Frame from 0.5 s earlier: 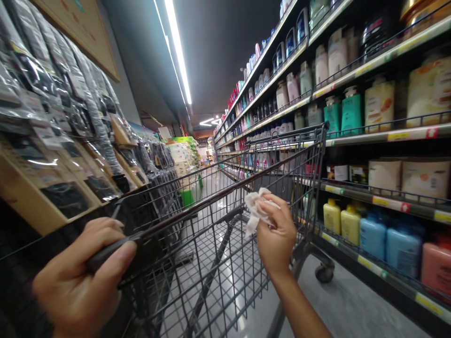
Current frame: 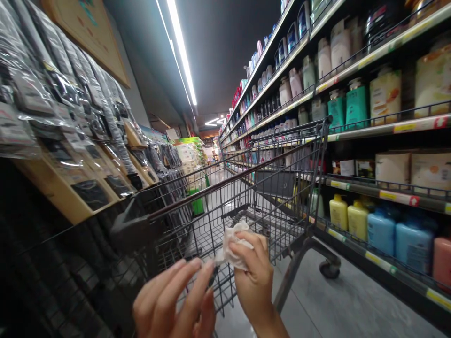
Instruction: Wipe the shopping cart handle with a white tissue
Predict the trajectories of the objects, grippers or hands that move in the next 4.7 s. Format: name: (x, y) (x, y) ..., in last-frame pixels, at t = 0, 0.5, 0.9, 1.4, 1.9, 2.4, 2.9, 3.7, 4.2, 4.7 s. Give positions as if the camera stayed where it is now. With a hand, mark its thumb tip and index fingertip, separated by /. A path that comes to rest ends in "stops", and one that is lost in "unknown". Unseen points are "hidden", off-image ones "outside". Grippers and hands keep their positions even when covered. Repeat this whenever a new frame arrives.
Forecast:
crumpled white tissue: (236, 244) (246, 237) (214, 269) (228, 263) (226, 266) (243, 261) (237, 286) (237, 271) (253, 262) (270, 243)
black wire shopping cart: (229, 211) (233, 215) (233, 218) (233, 222) (231, 222) (226, 225) (228, 226) (223, 226) stops
left hand: (200, 278)/(204, 259) (198, 280)/(201, 255) (197, 286)/(200, 258) (200, 284)/(202, 258) (203, 287)/(205, 260) (203, 284)/(204, 259) (205, 283)/(204, 259) (214, 285)/(212, 270) (215, 286)/(214, 279) (204, 299)/(219, 287)
right hand: (241, 252)/(227, 250) (247, 243)/(238, 236) (231, 268)/(211, 272) (244, 272)/(223, 264) (238, 275)/(217, 263) (252, 268)/(237, 265) (248, 289)/(236, 298) (247, 280)/(239, 265) (262, 271)/(246, 257) (275, 256)/(266, 231)

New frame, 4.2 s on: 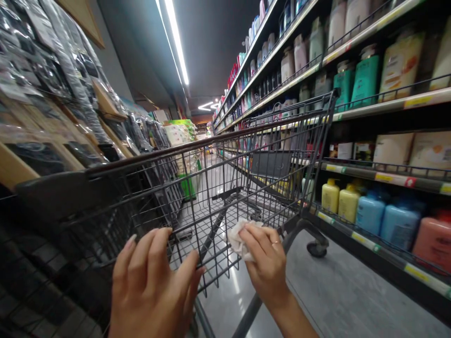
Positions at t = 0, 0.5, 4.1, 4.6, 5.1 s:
crumpled white tissue: (243, 238) (264, 219) (241, 248) (321, 228) (338, 216)
left hand: (196, 264)/(196, 257) (182, 279)/(201, 266) unknown
right hand: (253, 249)/(236, 233) (268, 232)/(260, 206) (247, 272)/(231, 262) (329, 238)/(317, 228) (344, 220)/(348, 208)

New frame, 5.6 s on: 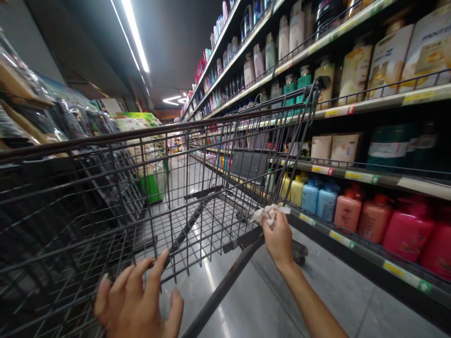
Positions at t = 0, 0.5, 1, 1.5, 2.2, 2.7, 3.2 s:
crumpled white tissue: (268, 215) (226, 241) (230, 236) (270, 208) (244, 223) (194, 249) (246, 215)
black wire shopping cart: (183, 199) (182, 200) (182, 200) (181, 201) (178, 203) (178, 204) (170, 208)
left hand: (172, 288)/(166, 251) (168, 290)/(166, 255) (166, 294)/(165, 255) (167, 294)/(167, 255) (169, 298)/(167, 256) (165, 299)/(168, 259) (161, 305)/(166, 263)
right hand: (267, 217)/(268, 211) (222, 249)/(217, 246) (225, 241)/(224, 238) (269, 211)/(268, 202) (245, 233)/(237, 219) (197, 264)/(181, 260) (244, 222)/(242, 215)

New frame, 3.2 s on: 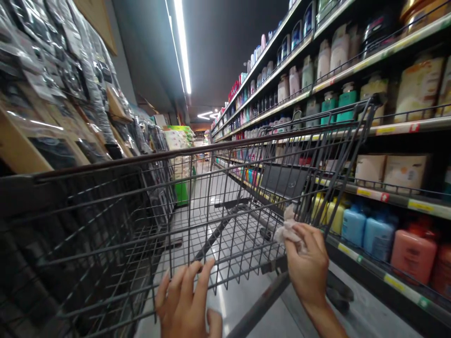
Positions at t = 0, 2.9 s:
crumpled white tissue: (289, 230) (220, 264)
black wire shopping cart: (215, 211) (208, 221)
left hand: (205, 304)/(213, 264) (160, 309)/(179, 275)
right hand: (287, 237)/(285, 229) (238, 277)/(221, 276)

